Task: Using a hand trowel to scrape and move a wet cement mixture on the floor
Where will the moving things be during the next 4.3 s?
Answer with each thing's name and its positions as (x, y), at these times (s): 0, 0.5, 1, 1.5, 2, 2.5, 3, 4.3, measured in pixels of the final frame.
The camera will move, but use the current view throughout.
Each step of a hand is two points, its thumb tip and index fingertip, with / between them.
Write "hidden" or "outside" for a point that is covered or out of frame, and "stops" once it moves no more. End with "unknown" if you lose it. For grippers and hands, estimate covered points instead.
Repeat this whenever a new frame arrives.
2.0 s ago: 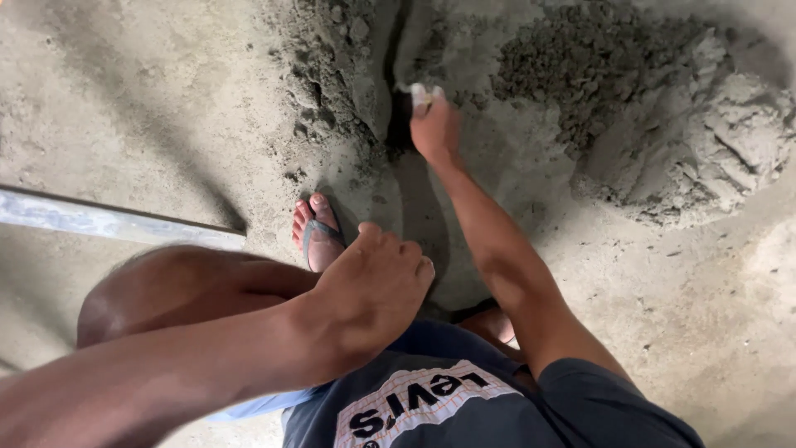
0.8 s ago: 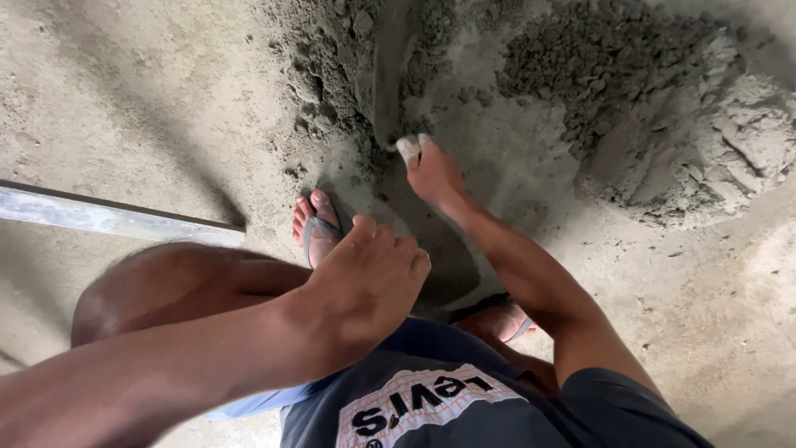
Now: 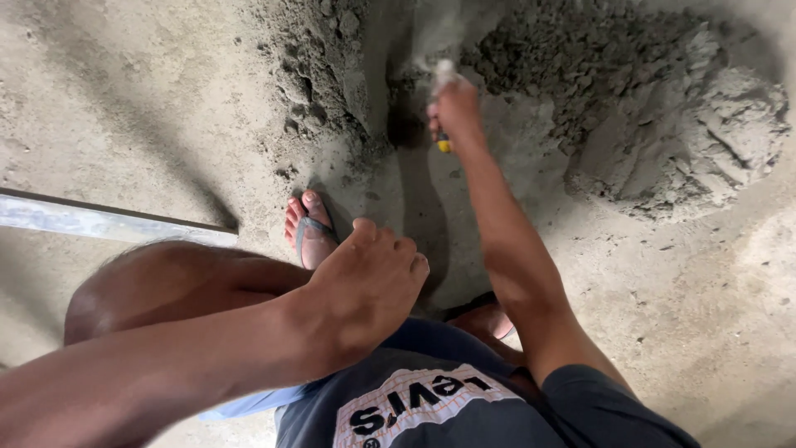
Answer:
hand trowel with yellow-tipped handle: (438, 62) (496, 46) (445, 105) (538, 86) (388, 131) (369, 136) (382, 110) (378, 139)
left hand: (402, 282)/(405, 274) (414, 279)/(418, 271) (418, 284)/(421, 276) (423, 284)/(421, 279) (403, 289)/(408, 287) (380, 273)/(383, 265) (372, 267)/(374, 260) (393, 278)/(394, 279)
right hand: (447, 73)/(435, 82) (499, 55)/(488, 74) (459, 135)/(457, 121) (539, 112)/(535, 106) (411, 149)/(424, 134) (388, 156)/(404, 137) (402, 135)/(416, 113) (396, 158)/(411, 150)

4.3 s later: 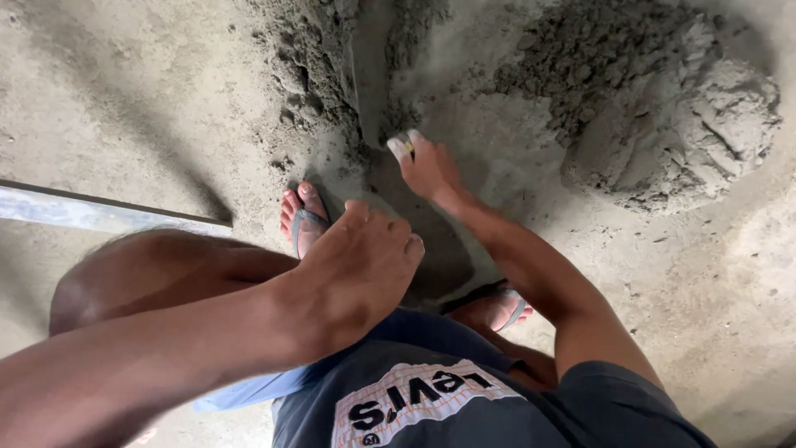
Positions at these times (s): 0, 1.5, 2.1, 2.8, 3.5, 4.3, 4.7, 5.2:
hand trowel with yellow-tipped handle: (377, 127) (394, 72) (476, 77) (534, 58) (381, 20) outside outside outside
left hand: (395, 263)/(395, 265) (400, 260)/(401, 257) (399, 262)/(401, 262) (403, 266)/(403, 268) (385, 255)/(386, 250) (352, 235)/(354, 233) (360, 240)/(365, 231) (365, 241)/(368, 239)
right hand: (395, 147)/(409, 139) (410, 85)/(406, 95) (482, 101)/(476, 97) (531, 66)/(517, 77) (385, 45)/(404, 34) (407, 3)/(418, 1) (425, 14)/(433, 11) outside

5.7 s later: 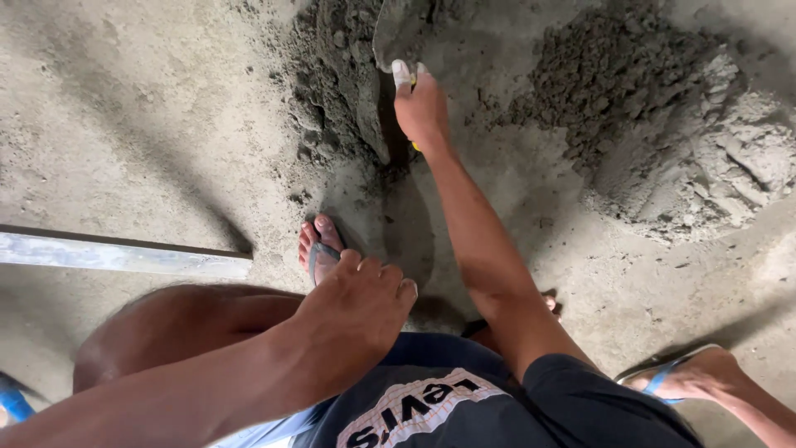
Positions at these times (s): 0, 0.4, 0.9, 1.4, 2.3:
hand trowel with yellow-tipped handle: (397, 56) (397, 57) (416, 31) (414, 23) (430, 21)
right hand: (404, 84)/(421, 66) (405, 84)/(421, 65) (424, 50)/(427, 50) (426, 36)/(422, 46) (442, 39)/(431, 51)

